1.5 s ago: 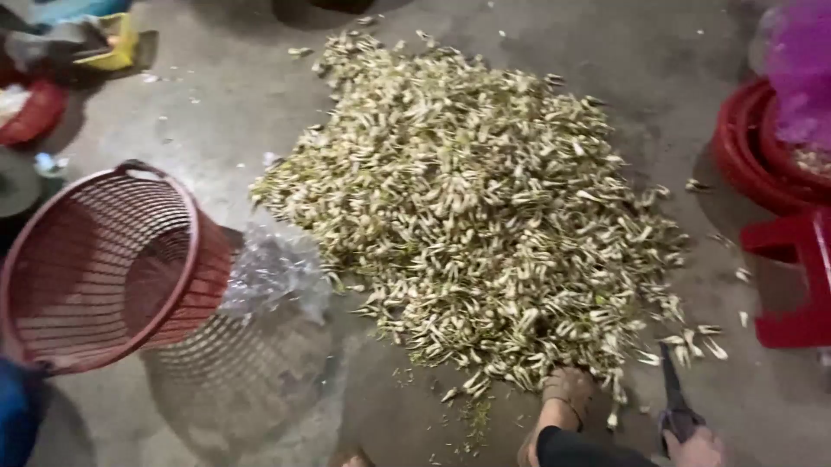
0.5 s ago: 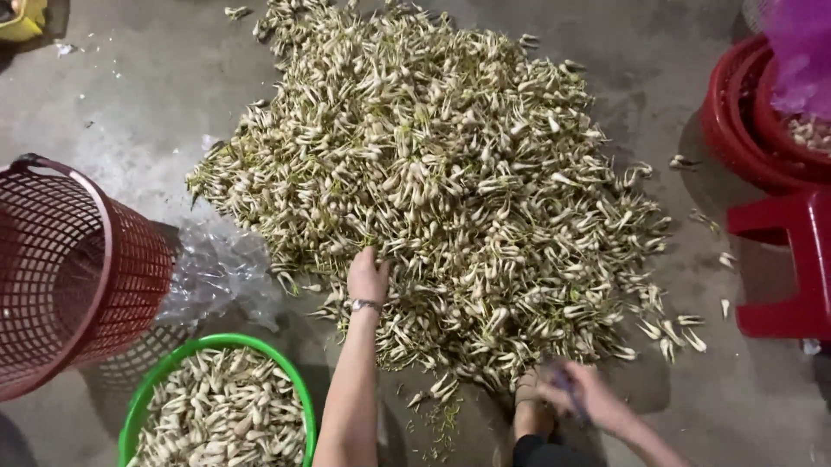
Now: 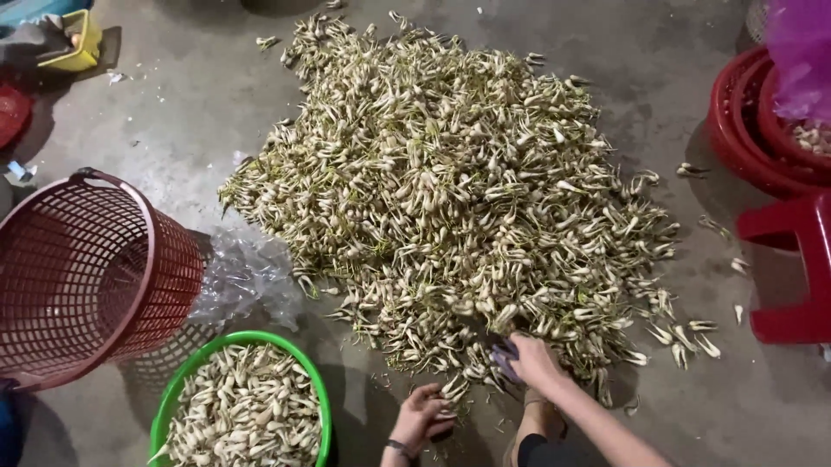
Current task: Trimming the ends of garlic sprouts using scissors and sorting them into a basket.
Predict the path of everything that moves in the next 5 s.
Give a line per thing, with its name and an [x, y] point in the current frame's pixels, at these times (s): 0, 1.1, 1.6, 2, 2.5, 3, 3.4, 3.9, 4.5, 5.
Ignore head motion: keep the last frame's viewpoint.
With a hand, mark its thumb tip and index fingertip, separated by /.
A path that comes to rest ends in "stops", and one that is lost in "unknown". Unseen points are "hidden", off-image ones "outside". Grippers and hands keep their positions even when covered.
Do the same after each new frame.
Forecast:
purple-handled scissors: [496, 348] [481, 398] [472, 391] [515, 406] [502, 392] [476, 383] [479, 385] [493, 383] [489, 390] [480, 387]
handful of garlic sprouts: hidden [412, 368] [414, 368] [409, 353] [404, 335] [416, 346] [418, 349] [398, 341] [377, 332] [396, 357]
left hand: [439, 396]/[440, 384] [407, 374]/[410, 360] [409, 370]/[413, 361] [406, 306]/[393, 308] [403, 344]/[405, 328] [411, 354]/[414, 338] [413, 355]/[419, 341] [347, 303]/[342, 299] [372, 330]/[375, 328] [397, 351]/[400, 349]
right hand: [510, 353]/[513, 354] [474, 413]/[499, 410] [464, 408]/[495, 409] [505, 425]/[527, 404] [499, 409]/[507, 408] [476, 393]/[479, 391] [473, 397]/[487, 401] [488, 394]/[495, 395] [485, 397]/[485, 405] [475, 390]/[488, 412]

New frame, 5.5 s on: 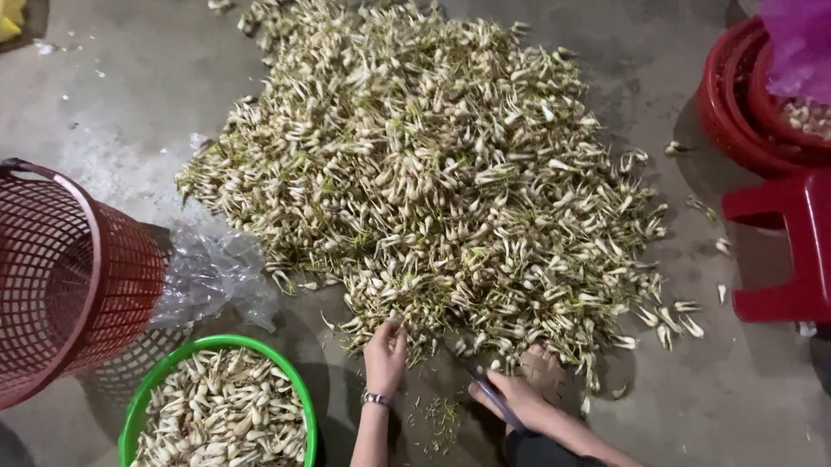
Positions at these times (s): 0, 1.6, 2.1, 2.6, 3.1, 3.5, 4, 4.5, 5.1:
purple-handled scissors: [482, 381] [501, 378] [499, 380] [497, 382] [495, 384] [503, 386] [498, 381] [490, 383] [486, 383]
handful of garlic sprouts: [395, 332] hidden hidden hidden [430, 356] [429, 354] [372, 280] [405, 345] [422, 357]
left hand: [406, 335]/[404, 328] [388, 283]/[377, 288] unknown
right hand: [472, 394]/[488, 398] [491, 387]/[510, 391] unknown

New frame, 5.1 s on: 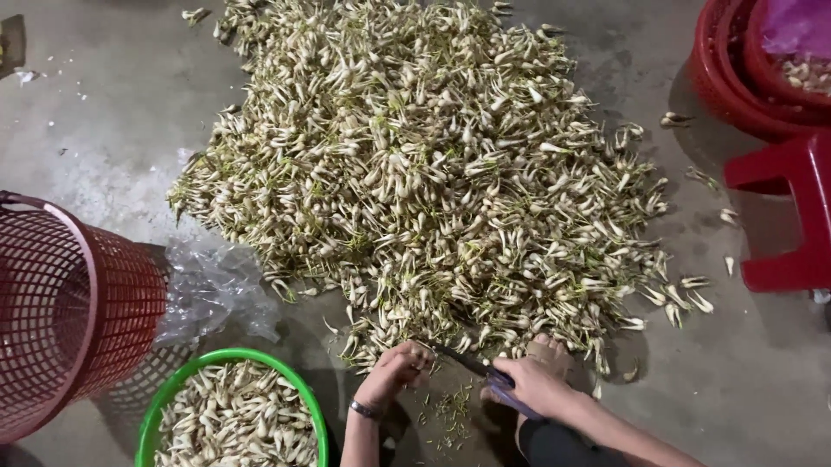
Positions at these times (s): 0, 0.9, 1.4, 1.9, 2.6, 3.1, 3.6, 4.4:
handful of garlic sprouts: [422, 354] [350, 286] [414, 345] hidden hidden hidden hidden hidden
handful of garlic sprouts: hidden hidden hidden hidden hidden [388, 342] [398, 348] [367, 330]
left hand: [414, 359]/[425, 356] [364, 288]/[353, 292] [420, 353]/[427, 348] [300, 401]/[263, 399] [366, 283]/[353, 286] [403, 348]/[397, 344] [399, 351]/[404, 340] [377, 326]/[368, 326]
right hand: [480, 391]/[504, 388] [482, 379]/[507, 381] [481, 388]/[490, 377] [488, 386]/[503, 389] [482, 387]/[501, 384] [479, 387]/[498, 382] [476, 398]/[493, 386] [483, 392]/[496, 393]

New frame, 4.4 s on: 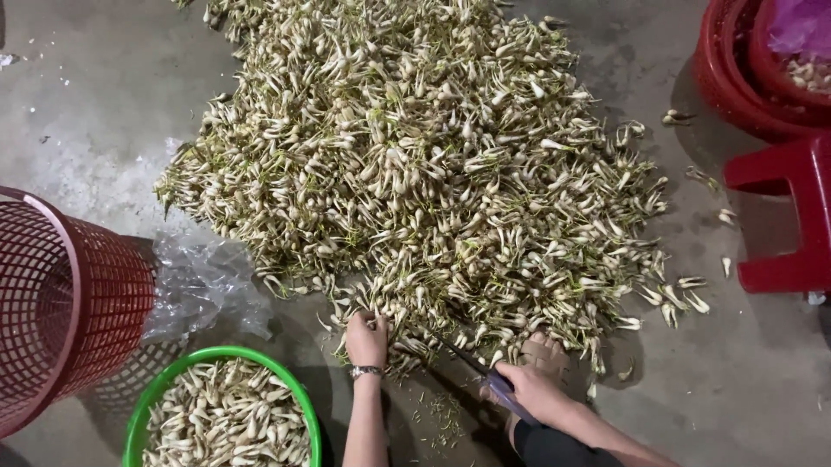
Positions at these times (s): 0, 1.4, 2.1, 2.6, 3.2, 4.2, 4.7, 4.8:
purple-handled scissors: [491, 377] [488, 376] [480, 371] [487, 373] [492, 369] [484, 384] [477, 386] [476, 385]
handful of garlic sprouts: [370, 323] [364, 313] [402, 345] [406, 342] [380, 355] [391, 344] [408, 348] [410, 349]
left hand: [381, 320]/[372, 319] [372, 315]/[366, 310] [407, 350]/[408, 336] [410, 347]/[416, 344] [388, 361]/[378, 349] [396, 350]/[388, 339] [401, 355]/[400, 347] [406, 357]/[403, 348]
right hand: [488, 390]/[501, 390] [479, 393]/[500, 393] [473, 389]/[494, 374] [472, 386]/[499, 383] [486, 384]/[506, 381] [474, 392]/[495, 398] [472, 402]/[494, 398] [469, 401]/[489, 397]

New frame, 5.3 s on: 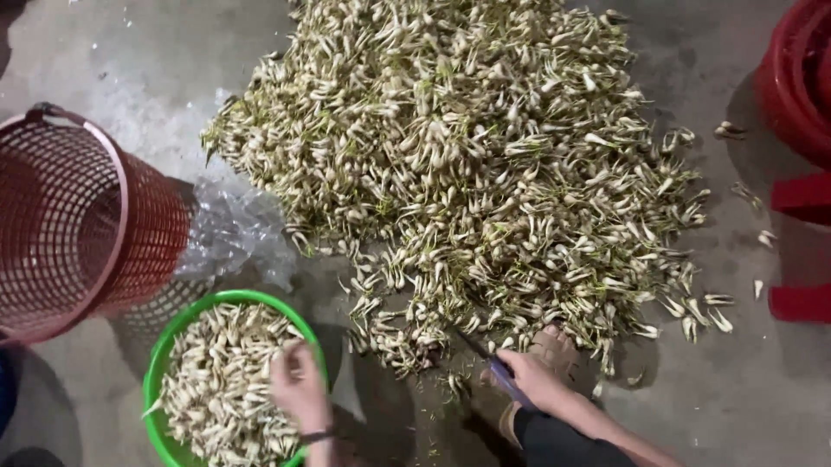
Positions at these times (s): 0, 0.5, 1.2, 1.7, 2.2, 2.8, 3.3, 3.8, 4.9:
purple-handled scissors: [493, 363] [504, 359] [487, 374] [507, 366] [517, 362] [519, 359] [514, 361] [508, 356] [503, 358]
handful of garlic sprouts: hidden hidden [414, 347] [414, 318] [422, 293] [415, 289] [431, 308] [438, 325] [415, 327]
left hand: [303, 350]/[300, 341] [441, 374]/[449, 365] [421, 362]/[424, 354] [420, 321]/[423, 320] [430, 299]/[429, 293] [428, 288]/[422, 292] [435, 312]/[438, 302] [441, 334]/[447, 328] [423, 335]/[426, 324]
right hand: [490, 370]/[494, 376] [503, 375]/[510, 375] [477, 395]/[506, 381] [492, 378]/[517, 376] [507, 376]/[528, 374] [508, 370]/[524, 369] [504, 371]/[520, 368] [492, 375]/[521, 371] [491, 374]/[511, 367]

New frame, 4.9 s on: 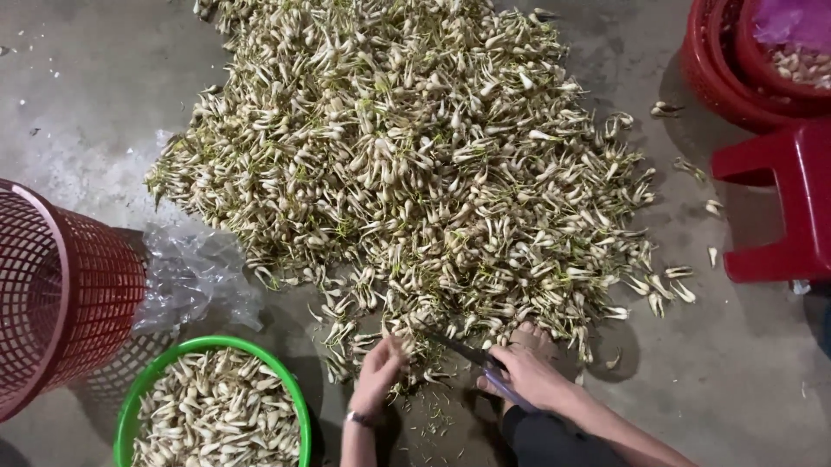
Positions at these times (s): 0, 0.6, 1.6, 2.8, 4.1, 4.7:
handful of garlic sprouts: [397, 344] [410, 313] [428, 378] [390, 347] [373, 330] [385, 338]
left hand: [406, 351]/[409, 339] [420, 325]/[422, 311] [438, 385]/[434, 379] [392, 352]/[397, 344] [376, 338]/[375, 312] [382, 341]/[392, 333]
right hand: [478, 382]/[497, 372] [487, 374]/[510, 370] [485, 385]/[507, 378] [483, 386]/[502, 383] [496, 384]/[507, 381] [476, 389]/[500, 378]

